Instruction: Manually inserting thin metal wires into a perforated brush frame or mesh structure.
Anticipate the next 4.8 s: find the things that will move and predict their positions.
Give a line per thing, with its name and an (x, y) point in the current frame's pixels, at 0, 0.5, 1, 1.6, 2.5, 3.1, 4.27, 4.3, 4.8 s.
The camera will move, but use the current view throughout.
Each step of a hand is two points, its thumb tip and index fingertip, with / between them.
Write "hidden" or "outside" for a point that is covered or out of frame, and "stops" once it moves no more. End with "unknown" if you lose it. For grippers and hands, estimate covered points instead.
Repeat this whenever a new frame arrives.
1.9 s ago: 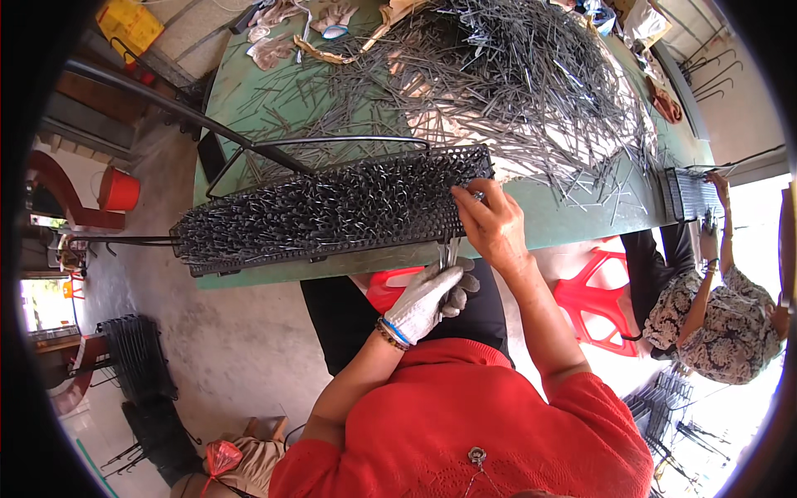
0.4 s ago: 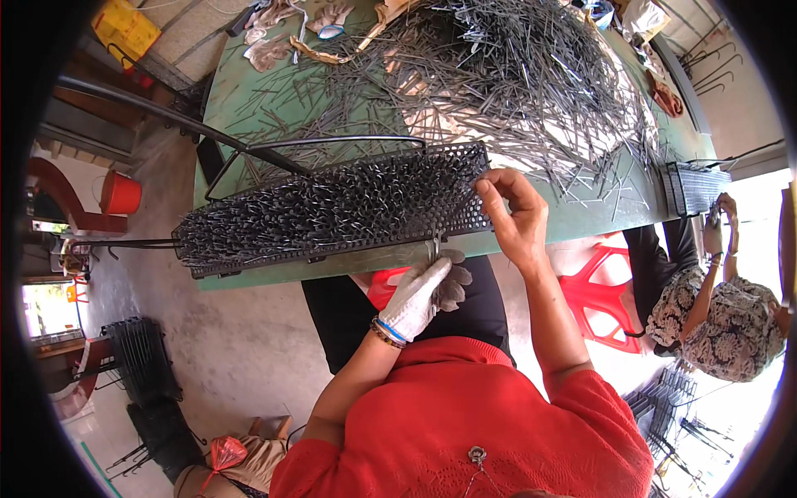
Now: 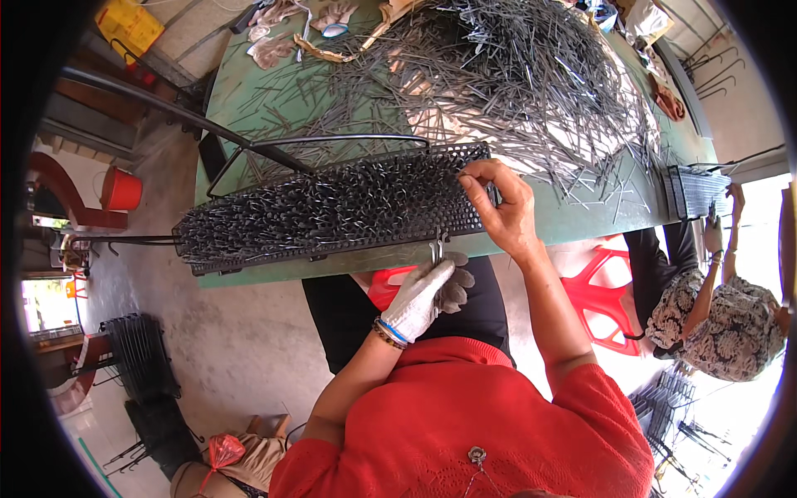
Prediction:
single thin metal wire: (457, 177) (453, 184) (454, 180) (442, 191) hidden hidden hidden hidden hidden
right hand: (466, 181)/(468, 173) (464, 186)/(465, 180) (463, 184)/(464, 178) (452, 194)/(451, 186) (454, 189)/(453, 182) (457, 199)/(456, 191) (452, 200)/(456, 197) (452, 199)/(455, 197) (455, 185)/(460, 183)

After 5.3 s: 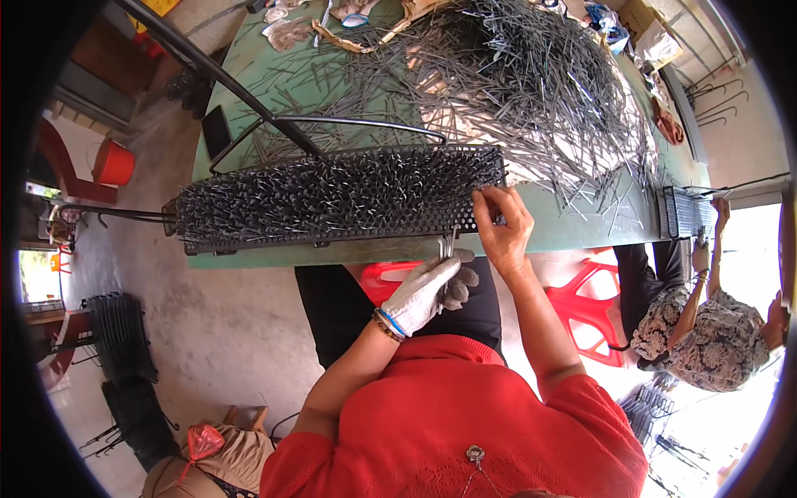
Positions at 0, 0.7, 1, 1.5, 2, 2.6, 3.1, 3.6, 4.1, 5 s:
single thin metal wire: hidden (461, 241) (505, 182) (489, 171) (480, 175) (472, 182) (470, 186) (470, 188) hidden hidden
single thin metal wire: hidden hidden hidden hidden hidden hidden hidden hidden (463, 240) (506, 184)
right hand: (477, 196)/(483, 193) (468, 234)/(470, 233) (504, 189)/(509, 179) (493, 176)/(501, 165) (486, 180)/(491, 171) (476, 189)/(483, 181) (474, 197)/(478, 183) (477, 199)/(477, 187) (469, 234)/(471, 234) (524, 173)/(524, 167)

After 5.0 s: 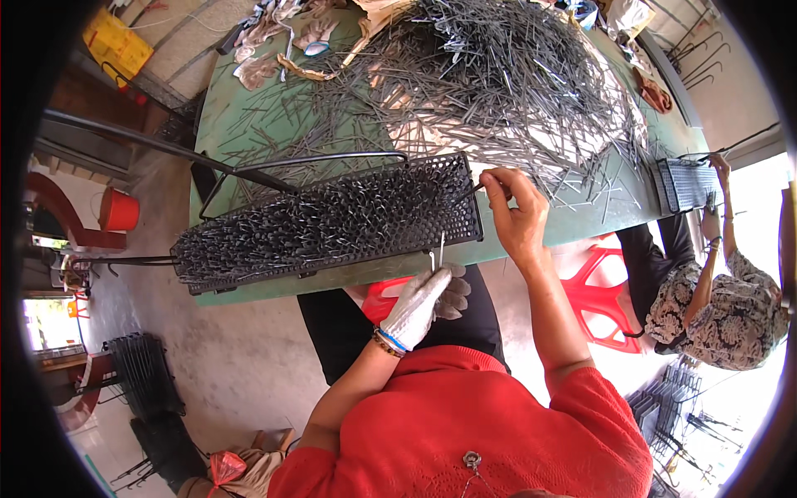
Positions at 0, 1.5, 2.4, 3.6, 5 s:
single thin metal wire: (471, 192) (447, 188) hidden hidden hidden
left hand: (442, 272)/(459, 274) (447, 277)/(463, 279) (457, 269)/(473, 271) (457, 275)/(475, 275) (463, 287)/(478, 280)
right hand: (487, 177)/(487, 171) (456, 191)/(457, 182) (494, 181)/(501, 161) (471, 191)/(476, 177) (453, 197)/(453, 182)

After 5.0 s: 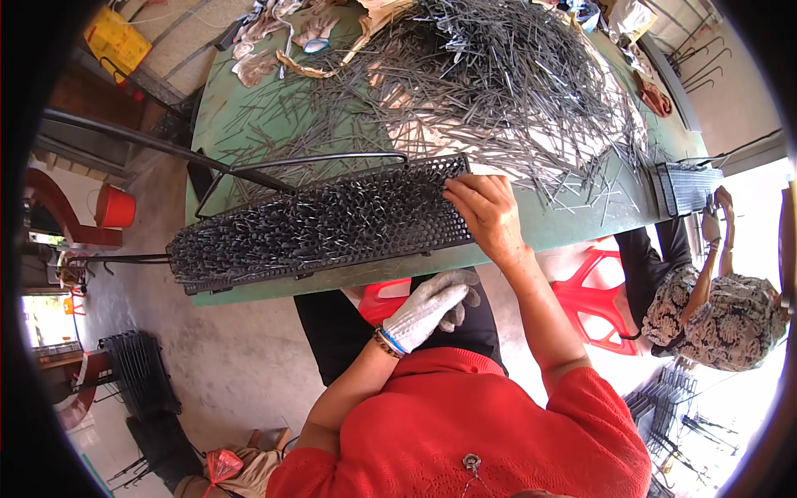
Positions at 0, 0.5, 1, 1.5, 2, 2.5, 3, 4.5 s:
left hand: (461, 289)/(475, 282) (442, 256)/(460, 243) (420, 93)/(408, 67) (485, 101)/(441, 70) (497, 102)/(456, 82) (487, 114)/(454, 95) (447, 101)/(439, 97) (459, 110)/(439, 87)
right hand: (451, 199)/(451, 183) (514, 189)/(516, 183) (512, 198)/(515, 190) (512, 204)/(513, 200) (511, 198)/(513, 197) (509, 202)/(509, 201) stops

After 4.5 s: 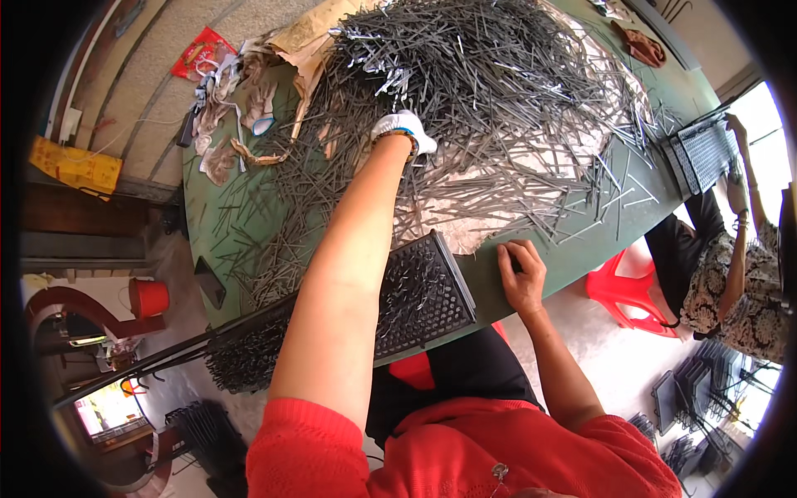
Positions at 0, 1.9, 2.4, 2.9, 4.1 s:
left hand: (430, 147)/(403, 123) (403, 180)/(374, 162) (400, 183)/(382, 177) (359, 135)/(333, 138) (341, 86)/(318, 85)

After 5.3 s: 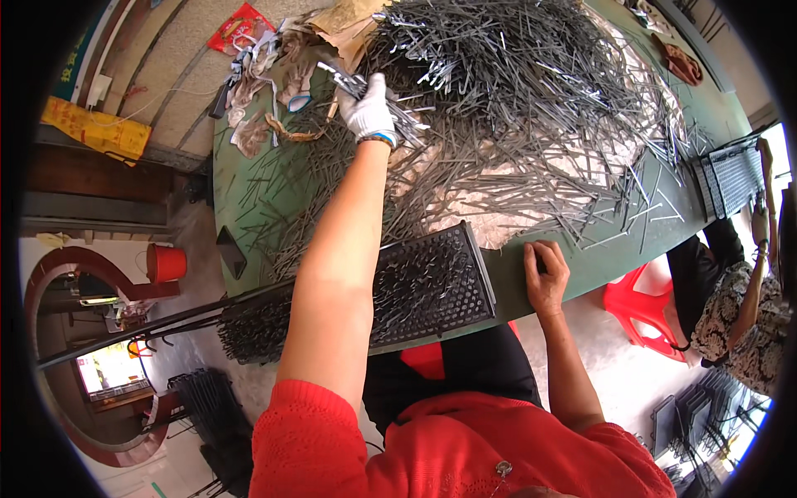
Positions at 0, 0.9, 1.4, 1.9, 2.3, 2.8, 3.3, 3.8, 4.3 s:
large bundle of thin metal wires: (371, 100) (374, 100) (372, 109) (422, 111) (456, 142) (449, 126) (386, 68) (434, 97) (445, 190)
left hand: (379, 78)/(368, 85) (383, 84)/(371, 87) (362, 85)/(358, 91) (409, 81)/(421, 96) (472, 123)/(449, 113) (451, 100)/(467, 114) (405, 68)/(396, 71) (461, 102)/(457, 105) (436, 149)/(456, 161)
right hand: (529, 248)/(532, 246) (526, 246)/(528, 245) (527, 247)/(529, 245) (518, 186)/(522, 165) (504, 145)/(491, 141) (512, 131)/(497, 132) (495, 130)/(510, 105) (467, 153)/(468, 124) (510, 223)/(510, 191)

